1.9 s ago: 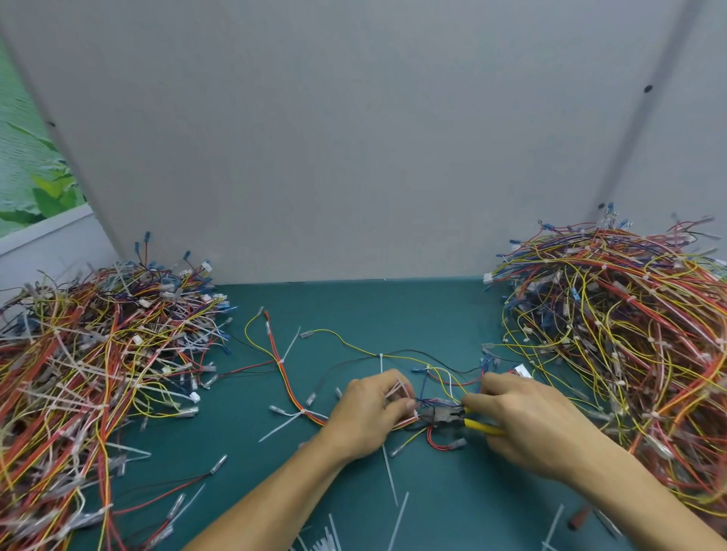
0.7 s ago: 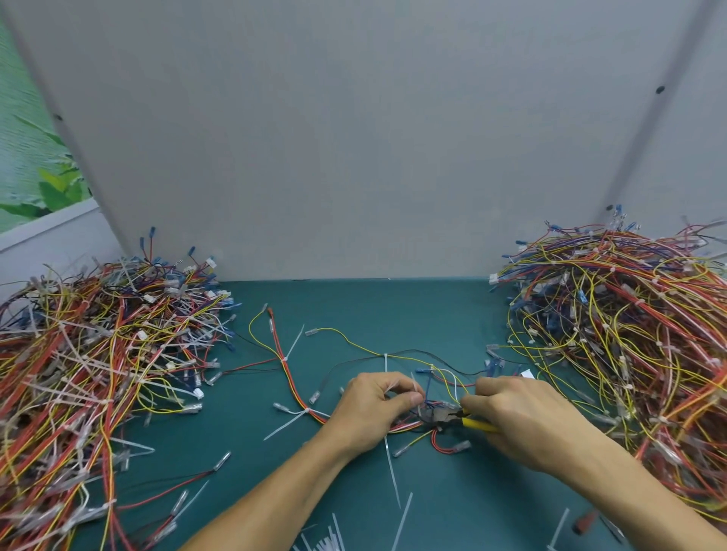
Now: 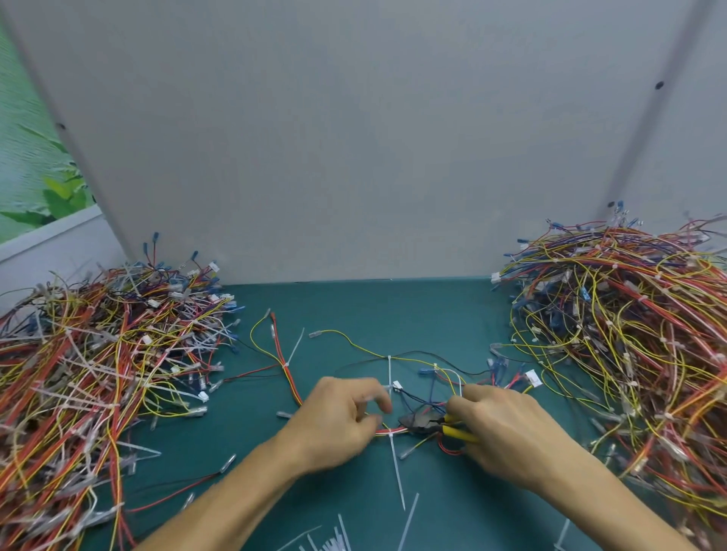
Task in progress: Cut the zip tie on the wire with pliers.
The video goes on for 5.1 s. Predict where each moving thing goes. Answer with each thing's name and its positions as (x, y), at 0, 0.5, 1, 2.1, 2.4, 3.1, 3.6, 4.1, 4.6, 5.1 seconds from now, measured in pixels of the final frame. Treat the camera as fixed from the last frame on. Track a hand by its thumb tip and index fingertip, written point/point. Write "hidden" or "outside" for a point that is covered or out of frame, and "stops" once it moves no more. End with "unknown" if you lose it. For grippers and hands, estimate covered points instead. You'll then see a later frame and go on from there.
yellow-handled cutting pliers: (443, 427) (443, 428) (445, 430) (431, 427) (435, 423) (431, 425) (405, 426) (359, 424) (361, 422) (344, 418)
multicolored wire harness: (392, 432) (396, 430) (391, 432) (384, 432) (384, 432) (383, 433) (374, 431) (374, 431) (369, 432) (366, 430)
bunch of white zip tie offcuts: (391, 409) (385, 437) (369, 394) (365, 393) (365, 394) (367, 392) (266, 348) (294, 403) (315, 384) (304, 381)
left hand: (374, 409)/(388, 413) (388, 429)/(390, 422) (389, 412)/(388, 418) (388, 411)/(386, 417) (388, 412)/(386, 417) (389, 400)/(384, 414) (286, 370)/(285, 359) (294, 420)/(308, 402) (320, 398)/(308, 413) (315, 394)/(308, 402)
right hand: (454, 426)/(451, 410) (455, 430)/(452, 415) (448, 431)/(450, 414) (441, 430)/(443, 420) (445, 428)/(449, 418) (446, 428)/(443, 416) (416, 428)/(417, 416) (400, 471)/(397, 443) (380, 426)/(382, 415) (360, 418)/(365, 415)

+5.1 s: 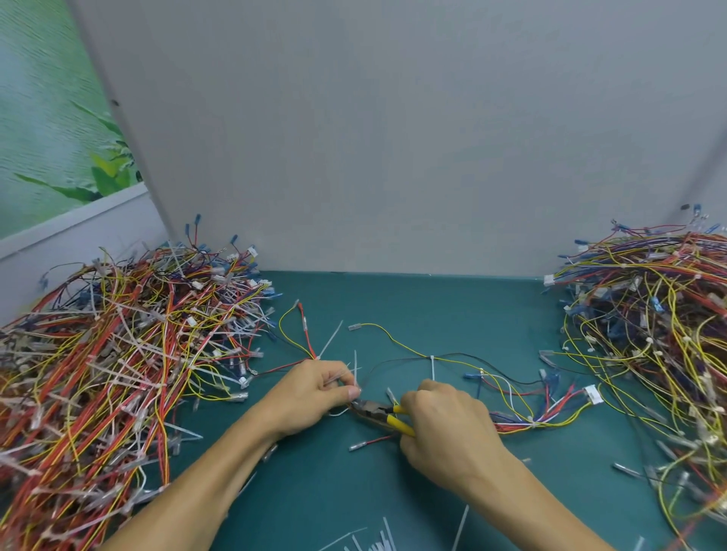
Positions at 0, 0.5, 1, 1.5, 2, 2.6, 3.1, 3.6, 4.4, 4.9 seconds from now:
yellow-handled cutting pliers: (389, 418) (392, 415) (388, 415) (386, 414) (380, 421) (382, 424) (386, 427) (360, 372) (344, 367) (341, 370)
bunch of white zip tie offcuts: (346, 375) (341, 373) (338, 373) (339, 374) (344, 374) (319, 332) (317, 316) (311, 329) stops
left hand: (356, 389)/(351, 397) (355, 387)/(349, 395) (354, 386)/(348, 395) (355, 386)/(350, 393) (353, 389)/(346, 397) (321, 344)/(319, 357) (327, 334)/(328, 328) (325, 344)/(322, 351) stops
right hand: (405, 419)/(411, 417) (410, 420)/(416, 417) (404, 418)/(412, 416) (403, 415)/(411, 412) (405, 422)/(398, 412) (413, 425)/(402, 417) (408, 431)/(403, 427) (369, 378)/(385, 375) (356, 378)/(365, 372) (358, 374)/(365, 371)

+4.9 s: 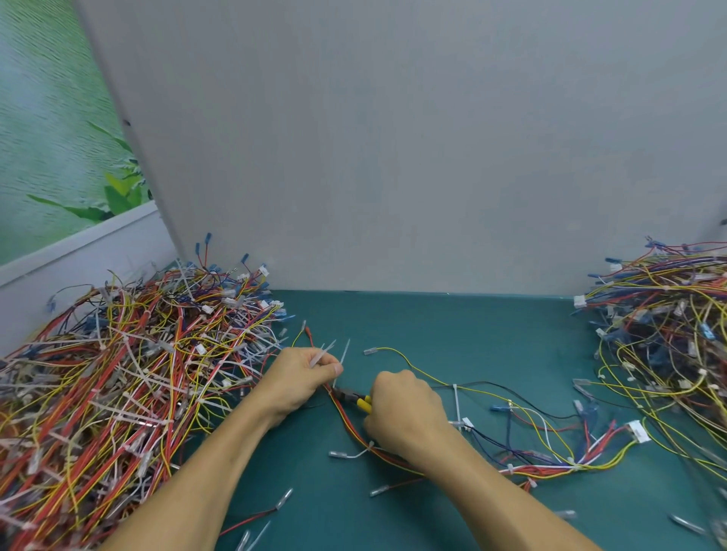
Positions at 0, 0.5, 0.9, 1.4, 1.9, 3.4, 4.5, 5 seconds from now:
yellow-handled cutting pliers: (360, 402) (358, 403) (421, 377) (440, 364) (454, 366) (481, 429) (506, 391) (555, 439)
multicolored wire harness: (432, 470) (439, 470) (440, 473) (440, 473) (445, 471) (446, 475) (453, 477) (450, 479)
bunch of white zip tie offcuts: (323, 354) (324, 353) (303, 337) (367, 350) (425, 416) (408, 390) (410, 378) outside
left hand: (339, 366)/(337, 374) (335, 363)/(332, 375) (308, 350)/(303, 353) (387, 368)/(389, 364) (432, 423)/(447, 404) (431, 412)/(427, 421) (421, 385)/(418, 407) outside
right hand: (378, 407)/(386, 404) (381, 403)/(376, 401) (437, 383)/(436, 372) (452, 384)/(455, 376) (452, 400)/(452, 390) (496, 423)/(470, 402) (513, 400)/(523, 400) (538, 445)/(567, 467)

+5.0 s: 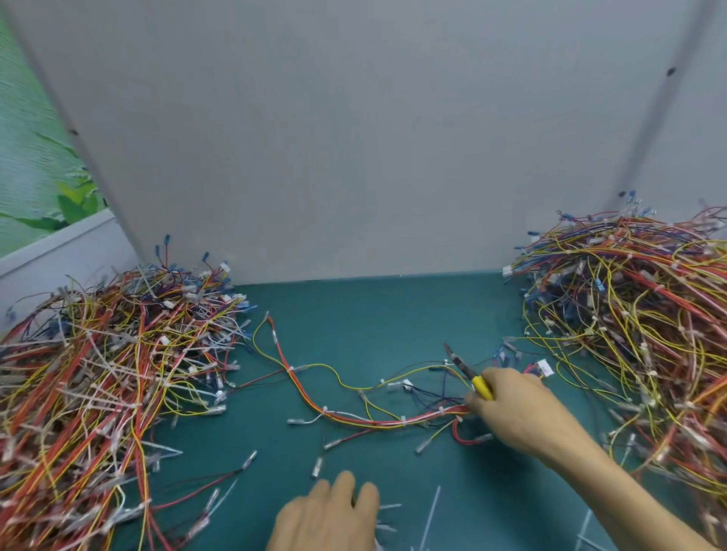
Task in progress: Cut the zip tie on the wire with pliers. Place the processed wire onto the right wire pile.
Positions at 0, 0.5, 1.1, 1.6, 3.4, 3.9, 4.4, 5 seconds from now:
yellow-handled cutting pliers: (478, 383) (468, 379) (478, 367) (508, 295) (599, 170) hidden hidden (631, 178)
multicolored wire harness: (392, 424) (389, 422) (397, 423) (403, 363) (449, 250) hidden hidden (683, 259)
left hand: outside (370, 542)/(385, 499) (312, 381)/(298, 385) (325, 302)/(319, 289) (319, 301)/(324, 301) unknown
right hand: (466, 389)/(488, 404) (462, 378)/(482, 384) (480, 384)/(493, 382) (465, 302)/(475, 296) (547, 174)/(549, 169) unknown

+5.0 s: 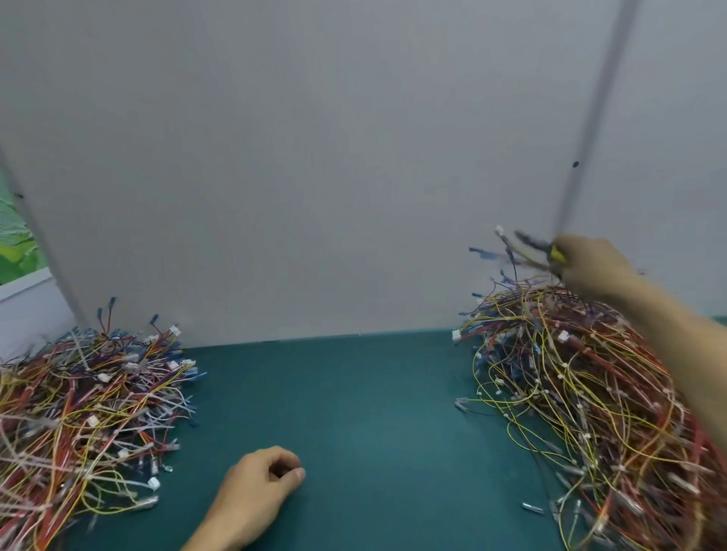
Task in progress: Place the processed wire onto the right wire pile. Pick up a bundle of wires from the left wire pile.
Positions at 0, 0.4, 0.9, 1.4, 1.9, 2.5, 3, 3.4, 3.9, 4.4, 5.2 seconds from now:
yellow-handled cutting pliers: (553, 251) (557, 282) (444, 338) (386, 463) (381, 463) (381, 465) (395, 452) (388, 377) (392, 345) (506, 339) (485, 355)
multicolored wire harness: (602, 324) (597, 338) (548, 330) hidden hidden hidden hidden hidden hidden hidden hidden
multicolored wire harness: hidden hidden hidden hidden (86, 433) (148, 398) (253, 418) (268, 446) (253, 416) (358, 403) (361, 400)
left hand: (305, 473)/(304, 475) (314, 479)/(313, 473) (308, 465)/(303, 454) (211, 398)/(208, 393) (150, 402)/(145, 402) (199, 343)/(200, 349) (303, 350)/(300, 354) (365, 374)/(353, 376) (200, 409)/(185, 441) (48, 521)/(103, 452) (272, 449)/(275, 434)
right hand: (555, 264)/(555, 262) (575, 284)/(571, 281) (464, 351)/(461, 334) (406, 511)/(401, 480) (392, 462)/(395, 462) (389, 462)/(394, 469) (384, 455)/(382, 442) (361, 364)/(355, 383) (366, 332)/(361, 337) (486, 315)/(483, 321) (460, 329)/(466, 331)

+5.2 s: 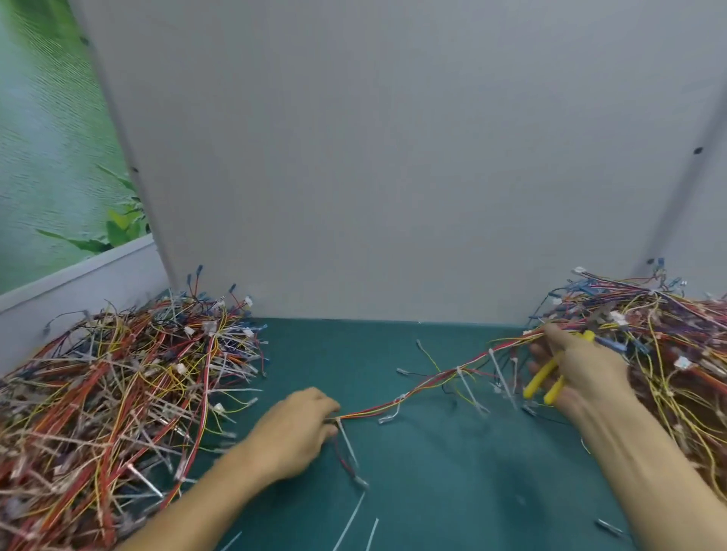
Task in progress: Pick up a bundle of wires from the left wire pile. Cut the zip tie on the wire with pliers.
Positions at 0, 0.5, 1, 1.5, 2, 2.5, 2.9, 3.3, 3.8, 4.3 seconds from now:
yellow-handled cutting pliers: (568, 357) (563, 335) (593, 330) (557, 382) (539, 384) (515, 401) (533, 401) (528, 421) (551, 433) (578, 434)
multicolored wire harness: (426, 386) (440, 391) (439, 344) (439, 451) (436, 460) (416, 475) (419, 476) (420, 473) (419, 468) (429, 467)
left hand: (336, 420)/(337, 406) (323, 350)/(334, 347) (303, 345)/(320, 347) (391, 400)/(394, 399) (414, 393)/(414, 390) (390, 382)/(397, 368) (313, 429)/(319, 412) (334, 479)/(338, 470) (336, 459)/(334, 436) (435, 473)/(445, 453)
right hand: (539, 326)/(547, 329) (529, 337)/(524, 327) (555, 314)/(550, 316) (527, 386)/(527, 390) (513, 385)/(518, 397) (484, 399)/(502, 415) (513, 413)/(525, 418) (529, 440)/(522, 438) (531, 447)/(534, 452) (552, 457)/(562, 440)

